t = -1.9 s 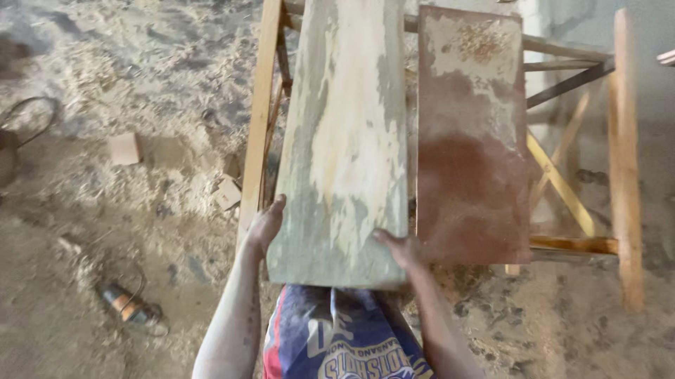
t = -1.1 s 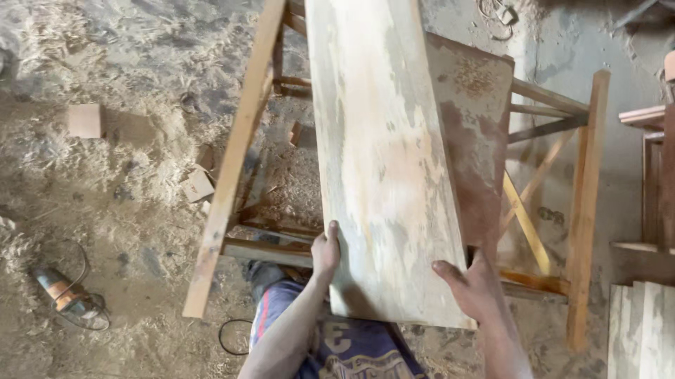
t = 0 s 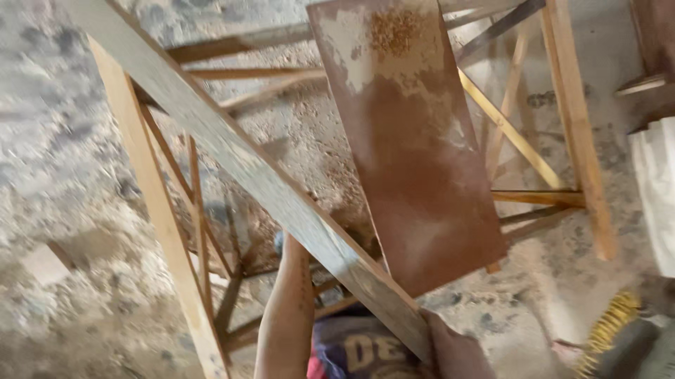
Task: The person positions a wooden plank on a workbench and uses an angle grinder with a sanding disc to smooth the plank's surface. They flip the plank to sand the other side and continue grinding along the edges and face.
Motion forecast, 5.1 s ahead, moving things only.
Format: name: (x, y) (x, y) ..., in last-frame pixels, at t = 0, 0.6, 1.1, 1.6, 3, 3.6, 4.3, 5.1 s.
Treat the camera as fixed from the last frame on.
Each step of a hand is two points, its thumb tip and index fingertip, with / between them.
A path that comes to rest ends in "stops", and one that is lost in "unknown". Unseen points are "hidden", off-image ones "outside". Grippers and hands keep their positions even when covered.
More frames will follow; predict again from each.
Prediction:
pale gray-streaked wooden plank: (253, 174) (243, 178) (277, 229) (311, 237) (280, 221) (388, 190) (399, 170) (399, 170)
orange and black angle grinder: hidden hidden hidden hidden hidden hidden (473, 239) (386, 212)
left hand: (274, 204)/(296, 192) (248, 182)/(266, 176) (260, 197)/(275, 192) (271, 224)/(285, 220) (215, 203)/(226, 199) (172, 226)/(147, 210) (437, 244)/(438, 240) (387, 222)/(382, 203)
right hand: (422, 361)/(423, 309) (439, 358)/(442, 314) (486, 333)/(496, 298) (517, 251)/(509, 228) (496, 237)/(495, 200) (468, 219)/(498, 194) (443, 303)/(455, 291) (411, 260)/(410, 256)

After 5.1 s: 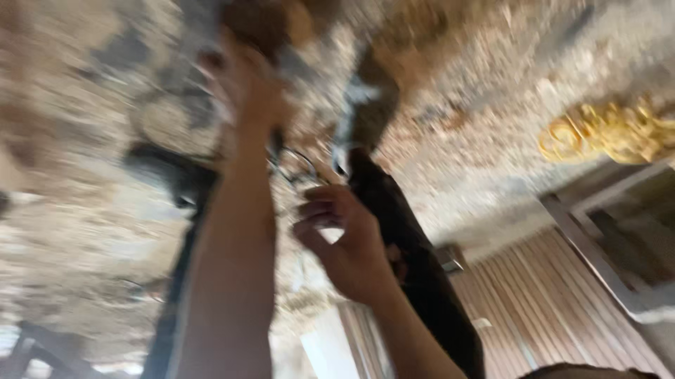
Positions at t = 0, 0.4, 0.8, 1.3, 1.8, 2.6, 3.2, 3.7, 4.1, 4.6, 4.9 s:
orange and black angle grinder: (258, 63) (302, 175) (319, 345) outside hidden hidden hidden outside outside hidden hidden
left hand: (282, 77)/(238, 40) (309, 174)/(245, 150) outside/(288, 378) outside outside outside outside outside outside outside outside
right hand: (309, 230)/(314, 203) (330, 219)/(342, 201) (326, 312)/(312, 303) outside unknown

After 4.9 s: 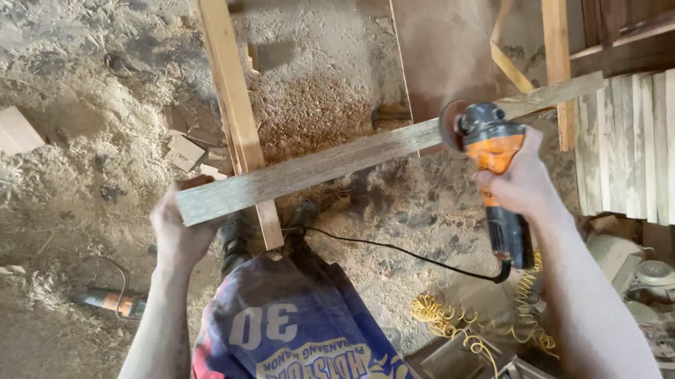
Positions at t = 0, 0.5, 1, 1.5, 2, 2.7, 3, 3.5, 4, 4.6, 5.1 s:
pale gray-streaked wooden plank: (401, 143) (400, 146) (439, 137) (414, 141) (418, 144) (424, 135) (420, 132) (422, 133) (405, 144) (434, 137) (424, 129)
orange and black angle grinder: (498, 168) (509, 157) (414, 194) (309, 222) (279, 250) (491, 200) (508, 171) (390, 205) (281, 239) (445, 210) (502, 168)
left hand: (229, 208)/(206, 181) (227, 212)/(201, 183) (242, 197)/(230, 175) (247, 195)/(227, 179) (247, 199)/(230, 174) (232, 195)/(226, 170) (242, 200)/(219, 177) (252, 197)/(230, 178) (251, 199)/(227, 175) (243, 220)/(232, 171) (214, 198)/(172, 202)
right hand: (479, 174)/(520, 132) (494, 158)/(532, 129) (394, 201)/(433, 148) (297, 244)/(322, 168) (272, 273)/(289, 193) (477, 207)/(517, 167) (491, 165)/(533, 145) (372, 216)/(411, 159) (270, 260)/(290, 180) (428, 217)/(467, 166) (485, 172)/(535, 141)

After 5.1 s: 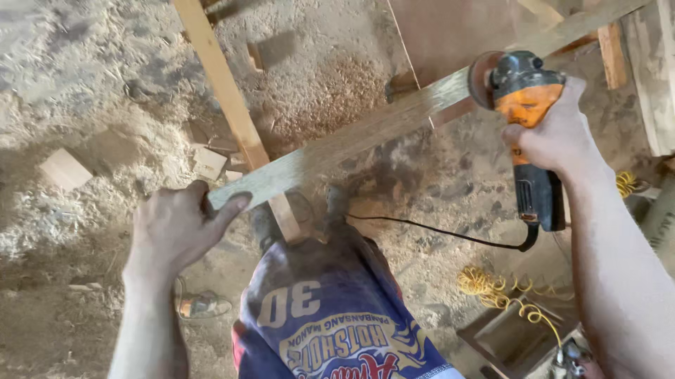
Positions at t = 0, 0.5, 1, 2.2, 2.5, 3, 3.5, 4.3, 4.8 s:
pale gray-streaked wooden plank: (432, 100) (399, 110) (423, 92) (422, 103) (415, 116) (401, 119) (390, 132) (402, 133) (413, 125)
orange and black angle grinder: (530, 124) (557, 106) (417, 141) (415, 170) (491, 140) (574, 86) (551, 95) (488, 151) (581, 121)
left hand: (237, 208)/(202, 218) (167, 187)/(160, 215) (156, 185)/(172, 184) (204, 191)/(209, 171) (244, 225)/(203, 211) (217, 236)/(177, 209) (319, 166)/(292, 186) (362, 151)/(345, 155) (364, 145)/(343, 149)
right hand: (510, 133)/(566, 86) (537, 104)/(606, 67) (401, 156)/(451, 88) (402, 189)/(433, 120) (473, 153)/(512, 96) (559, 94)/(615, 44) (531, 101)/(582, 53) (500, 174)/(498, 122) (563, 130)/(591, 94)

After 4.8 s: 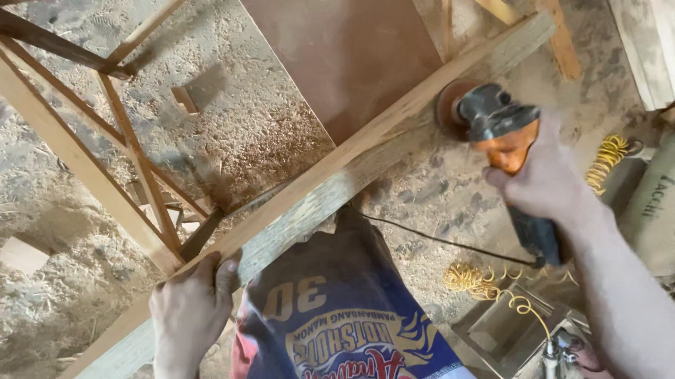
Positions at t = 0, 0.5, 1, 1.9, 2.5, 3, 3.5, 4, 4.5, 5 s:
pale gray-streaked wooden plank: (306, 202) (287, 208) (293, 203) (284, 207) (297, 203) (275, 219) (272, 216) (266, 218) (261, 226) (244, 236)
orange and black angle grinder: (512, 158) (521, 114) (438, 164) (509, 117) (453, 153) (511, 101) (455, 157) (519, 95) (404, 172) (302, 255)
left hand: (234, 259)/(222, 259) (240, 238)/(235, 242) (240, 229)/(237, 240) (232, 230)/(229, 251) (232, 232)/(228, 255) (228, 224)/(226, 244) (216, 224)/(219, 249) (216, 222)/(215, 248) (219, 220)/(219, 238) (128, 317)/(129, 320)
right hand: (490, 173)/(521, 119) (500, 120)/(555, 72) (426, 179)/(464, 118) (495, 138)/(534, 72) (459, 180)/(469, 113) (497, 119)/(541, 48) (453, 183)/(469, 113) (503, 116)/(550, 46) (393, 192)/(415, 117) (294, 273)/(297, 196)

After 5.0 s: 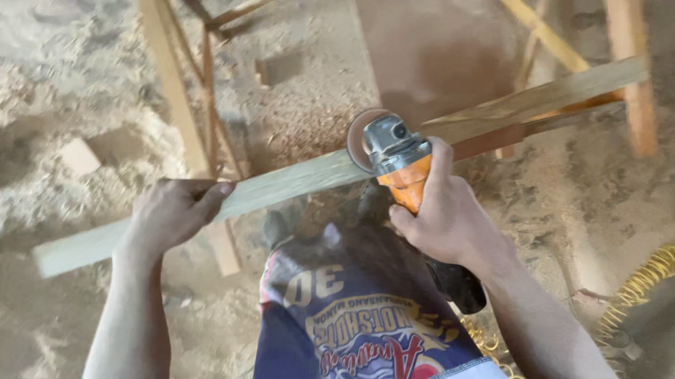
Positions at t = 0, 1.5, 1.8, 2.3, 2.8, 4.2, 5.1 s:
pale gray-streaked wooden plank: (343, 168) (392, 129) (375, 170) (338, 198) (376, 201) (379, 110) (359, 118)
orange and black angle grinder: (411, 192) (387, 222) (542, 209) outside (550, 243) (552, 337) (585, 242)
left hand: (232, 187)/(221, 196) (138, 187)/(149, 189) (148, 186)/(161, 202) (227, 205)/(221, 210) (373, 209)/(341, 183) (356, 44)/(340, 56) (341, 70)/(322, 56)
right hand: (395, 205)/(432, 138) (374, 236)/(405, 174) (521, 211)/(579, 169) (669, 160)/outside (565, 230)/(559, 221) (564, 327)/(571, 321) (592, 231)/(589, 223)

